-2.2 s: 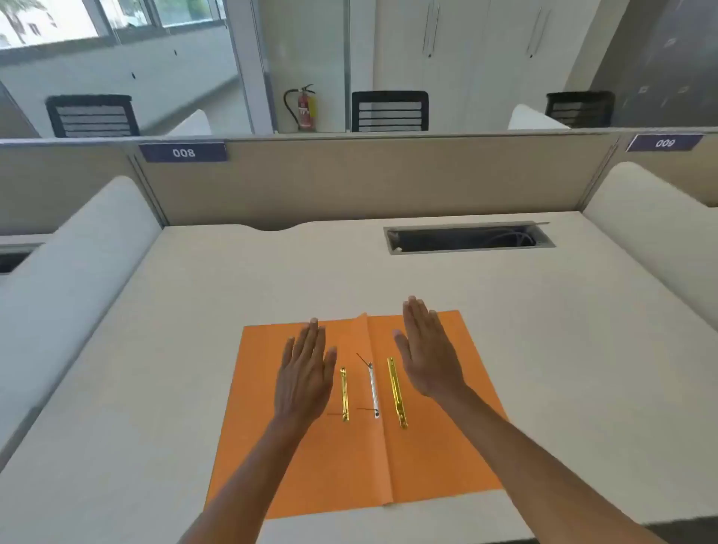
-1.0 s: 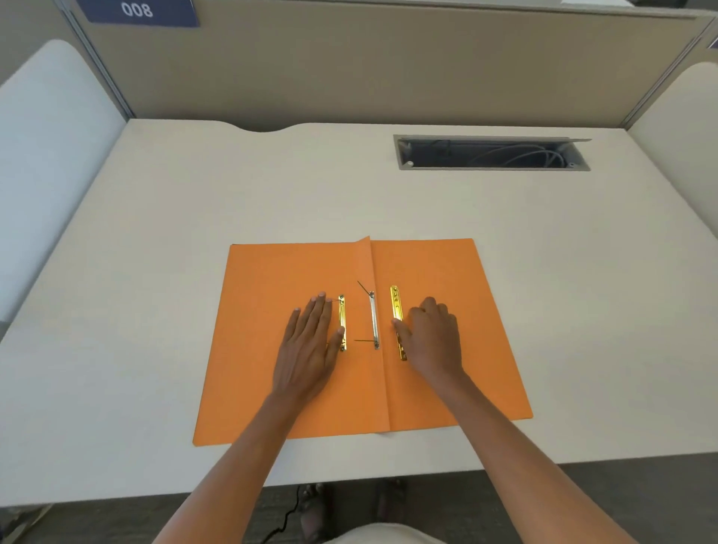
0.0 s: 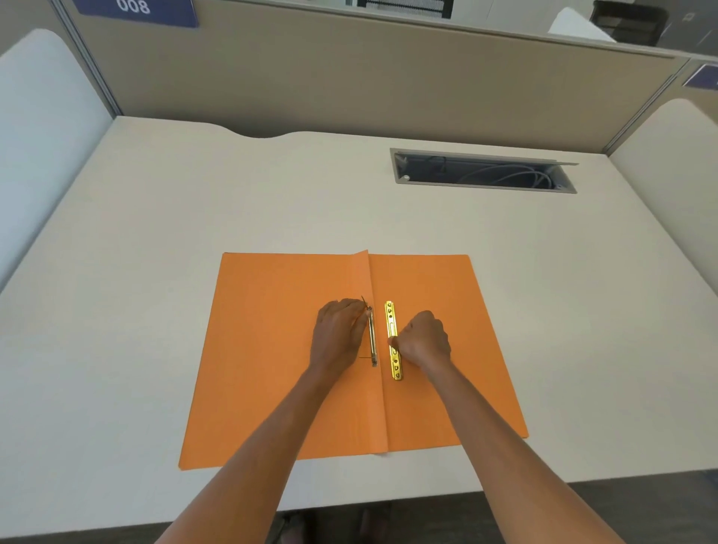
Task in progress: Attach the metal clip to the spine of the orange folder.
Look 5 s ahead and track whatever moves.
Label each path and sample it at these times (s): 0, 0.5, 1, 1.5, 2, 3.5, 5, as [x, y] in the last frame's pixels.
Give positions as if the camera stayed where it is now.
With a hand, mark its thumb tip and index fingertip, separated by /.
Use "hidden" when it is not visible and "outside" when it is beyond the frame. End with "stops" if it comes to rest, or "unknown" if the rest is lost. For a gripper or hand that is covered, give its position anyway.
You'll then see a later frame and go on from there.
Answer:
gold metal clip bar: [394, 340] [394, 338] [384, 321] [379, 329] [375, 335] [376, 325] [376, 324]
left hand: [363, 312]/[366, 313] [365, 312]/[368, 312] [365, 316]/[369, 315] [365, 317]/[368, 317] [332, 343]/[345, 324] [362, 359]/[372, 361] [365, 354]/[374, 362]
right hand: [388, 341]/[408, 334] [389, 338]/[401, 341] [382, 323]/[382, 317] [378, 329]/[376, 325] [373, 335]/[375, 335] [371, 327]/[374, 327] [371, 328]/[374, 328]

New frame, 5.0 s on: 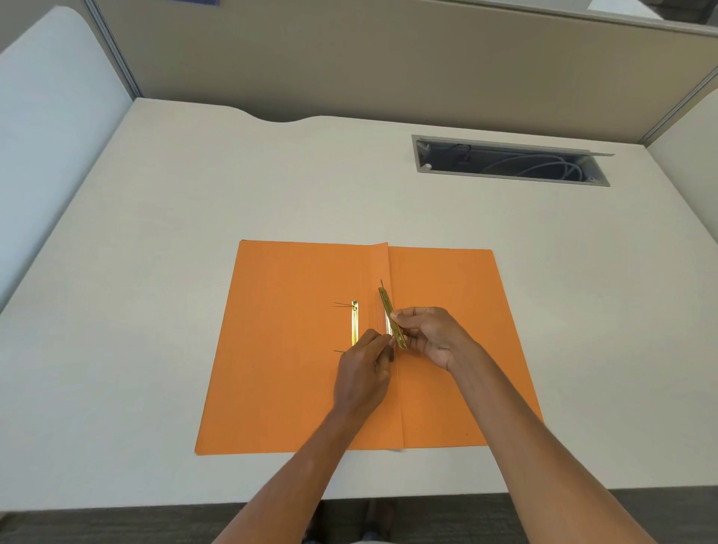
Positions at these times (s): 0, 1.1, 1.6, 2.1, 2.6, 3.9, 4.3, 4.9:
left hand: [381, 347]/[390, 356] [383, 350]/[392, 354] [377, 361]/[383, 350] [374, 359]/[385, 337] [391, 374]/[388, 331] [394, 363]/[387, 330] stops
right hand: [388, 321]/[391, 321] [388, 323]/[390, 323] [385, 329]/[391, 330] [388, 330]/[402, 339] [386, 333]/[401, 337] [397, 300]/[397, 302] [396, 305]/[394, 302] [393, 294]/[394, 299]

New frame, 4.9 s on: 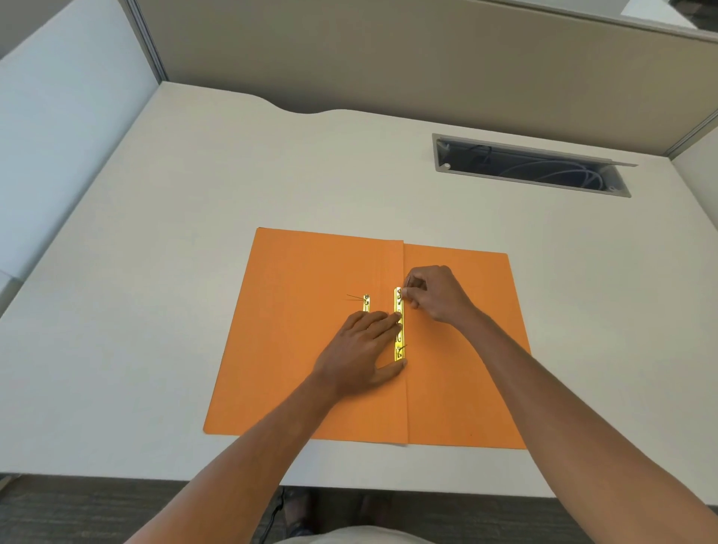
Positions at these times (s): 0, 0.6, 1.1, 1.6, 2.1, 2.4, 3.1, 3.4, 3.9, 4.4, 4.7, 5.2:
right hand: [405, 291]/[406, 296] [406, 290]/[407, 296] [398, 291]/[403, 292] [391, 284]/[402, 285] [406, 285]/[411, 289] [395, 316]/[407, 328] [416, 364]/[405, 361] [412, 368]/[401, 365] [402, 364]/[406, 384] [411, 363]/[415, 382] [408, 361]/[404, 372] [407, 356]/[412, 365]

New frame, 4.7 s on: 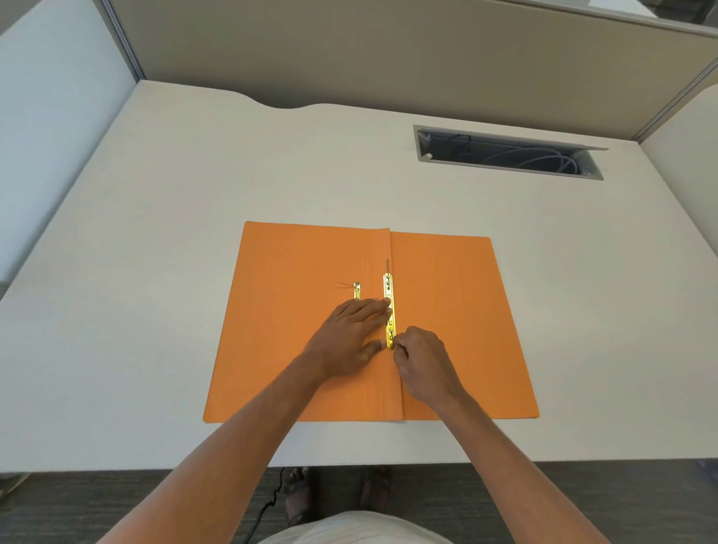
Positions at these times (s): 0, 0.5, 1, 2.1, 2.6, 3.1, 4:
left hand: [383, 339]/[388, 307] [384, 340]/[389, 309] [378, 339]/[390, 309] [385, 341]/[389, 310] [384, 341]/[389, 309] [384, 342]/[390, 311] [231, 374]/[167, 377]
right hand: [400, 342]/[396, 354] [399, 338]/[404, 346] [389, 345]/[389, 340] [393, 346]/[401, 336] [395, 350]/[396, 355] [435, 313]/[443, 290] [424, 320]/[437, 290]

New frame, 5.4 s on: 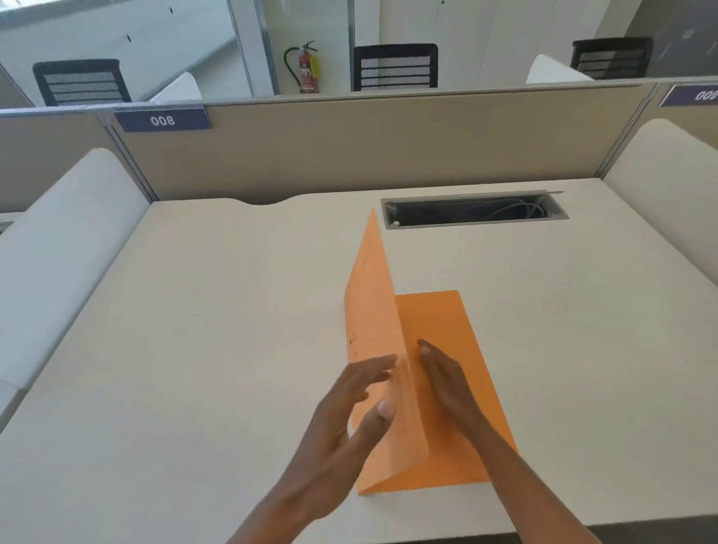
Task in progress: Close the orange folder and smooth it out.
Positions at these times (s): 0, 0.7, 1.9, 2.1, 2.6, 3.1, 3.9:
orange folder: [404, 376] [427, 385] [408, 311] [405, 317] [375, 325] [335, 297] [323, 287]
left hand: [394, 398]/[400, 358] [372, 388]/[354, 357] [329, 321]/[331, 309] [325, 326]/[327, 314] [299, 322]/[300, 312] [270, 287]/[270, 282] [260, 275]/[259, 273]
right hand: [422, 350]/[415, 342] [466, 366]/[483, 363] [478, 295]/[472, 291] [473, 299]/[468, 294] [431, 297]/[427, 295] [378, 264]/[380, 265] [359, 255]/[363, 261]

